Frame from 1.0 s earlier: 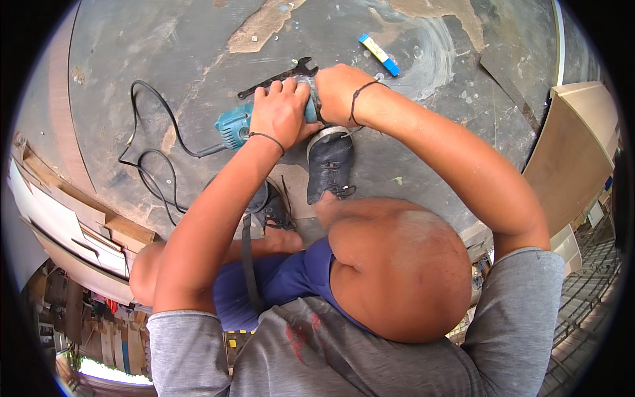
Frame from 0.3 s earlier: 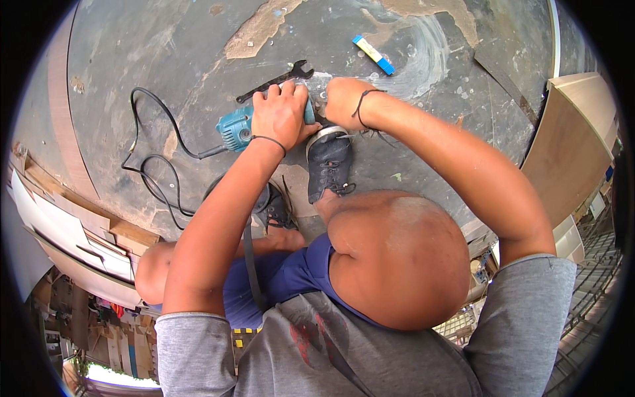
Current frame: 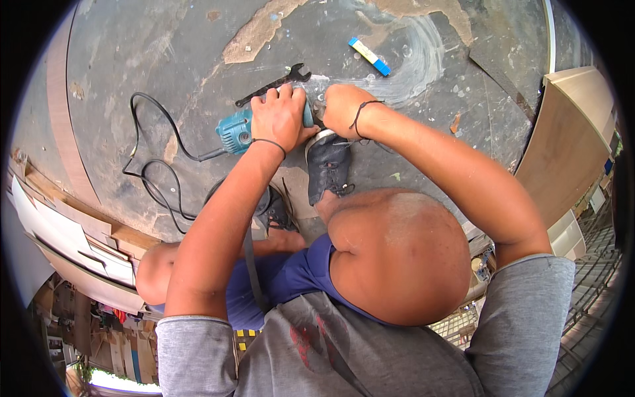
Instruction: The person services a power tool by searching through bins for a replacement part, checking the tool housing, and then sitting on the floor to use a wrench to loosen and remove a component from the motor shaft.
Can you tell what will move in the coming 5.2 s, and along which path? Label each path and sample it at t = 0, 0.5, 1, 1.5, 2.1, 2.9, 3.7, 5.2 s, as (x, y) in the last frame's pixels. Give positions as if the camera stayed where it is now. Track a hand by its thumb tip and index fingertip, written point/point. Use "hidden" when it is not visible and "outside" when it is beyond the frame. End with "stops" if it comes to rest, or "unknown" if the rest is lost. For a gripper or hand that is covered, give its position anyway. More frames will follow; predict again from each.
metal pliers: (319, 119) (320, 118) (323, 118) (337, 116) (334, 125) (331, 122) (351, 93) (322, 119)
left hand: (311, 127)/(299, 97) (311, 127)/(297, 96) (310, 129)/(300, 95) (299, 126)/(300, 95) stops
right hand: (328, 116)/(333, 114) (328, 118)/(333, 115) (333, 123)/(337, 118) (326, 114)/(333, 124) (333, 124)/(338, 137) (332, 130)/(337, 133) (334, 103)/(341, 111) (320, 126)/(326, 129)

